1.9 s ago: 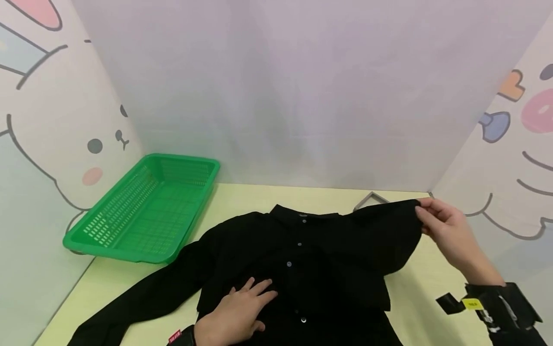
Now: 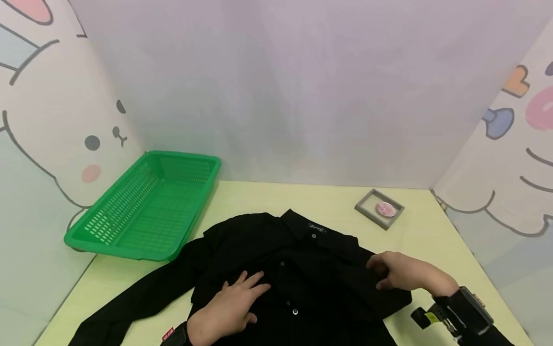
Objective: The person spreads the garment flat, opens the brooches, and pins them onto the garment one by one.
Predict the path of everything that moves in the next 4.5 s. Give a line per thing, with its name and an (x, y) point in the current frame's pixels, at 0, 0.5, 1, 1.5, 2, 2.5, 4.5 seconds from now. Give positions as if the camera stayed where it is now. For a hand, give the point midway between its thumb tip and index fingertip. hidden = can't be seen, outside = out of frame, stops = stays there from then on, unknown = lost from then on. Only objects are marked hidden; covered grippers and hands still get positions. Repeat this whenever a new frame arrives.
right hand: (375, 278) (423, 262) (486, 229) (374, 252) (339, 276) (389, 265) (401, 253)

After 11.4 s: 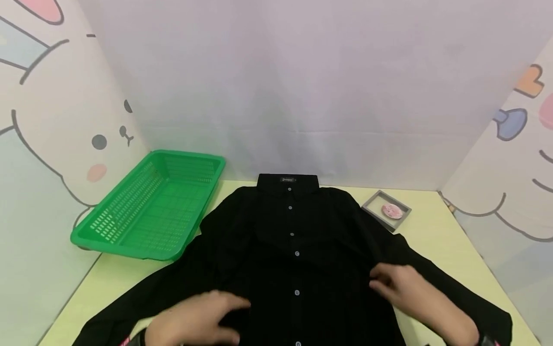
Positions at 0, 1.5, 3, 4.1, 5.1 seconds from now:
gray frame box with pink brooch: (386, 210) (386, 210) (393, 206) (411, 205) (411, 205)
right hand: (370, 282) (367, 245) (370, 212) (362, 243) (395, 277)

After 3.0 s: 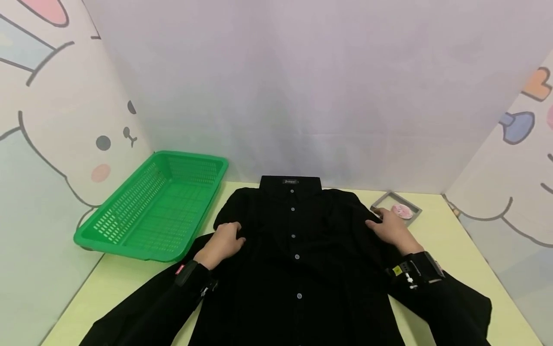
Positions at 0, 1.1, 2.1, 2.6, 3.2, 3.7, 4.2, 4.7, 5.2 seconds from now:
gray frame box with pink brooch: (397, 209) (414, 208) stops
left hand: (246, 232) (243, 256) (199, 284) (207, 271) (221, 242) (222, 230) (215, 260) (177, 285) unknown
right hand: (373, 215) (365, 246) (399, 281) (400, 286) (398, 286) (398, 286) (404, 292) (426, 299) (440, 306)

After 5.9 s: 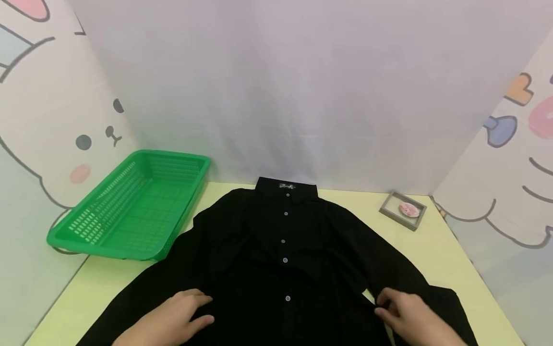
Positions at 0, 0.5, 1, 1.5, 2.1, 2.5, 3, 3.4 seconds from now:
left hand: (217, 311) (208, 321) (232, 309) (244, 279) (267, 219) (256, 218) (249, 214) (251, 193)
right hand: (377, 310) (363, 336) (349, 319) (342, 280) (317, 227) (321, 225) (329, 222) (335, 195)

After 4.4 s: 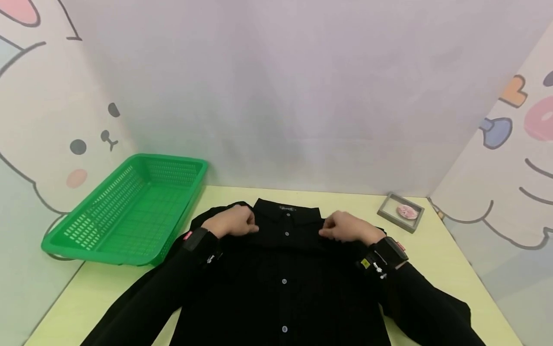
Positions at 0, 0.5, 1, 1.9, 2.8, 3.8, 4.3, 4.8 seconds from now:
left hand: (258, 229) (261, 213) (264, 189) (264, 190) (268, 217) (265, 302) unknown
right hand: (325, 235) (322, 219) (324, 194) (327, 194) (336, 205) unknown

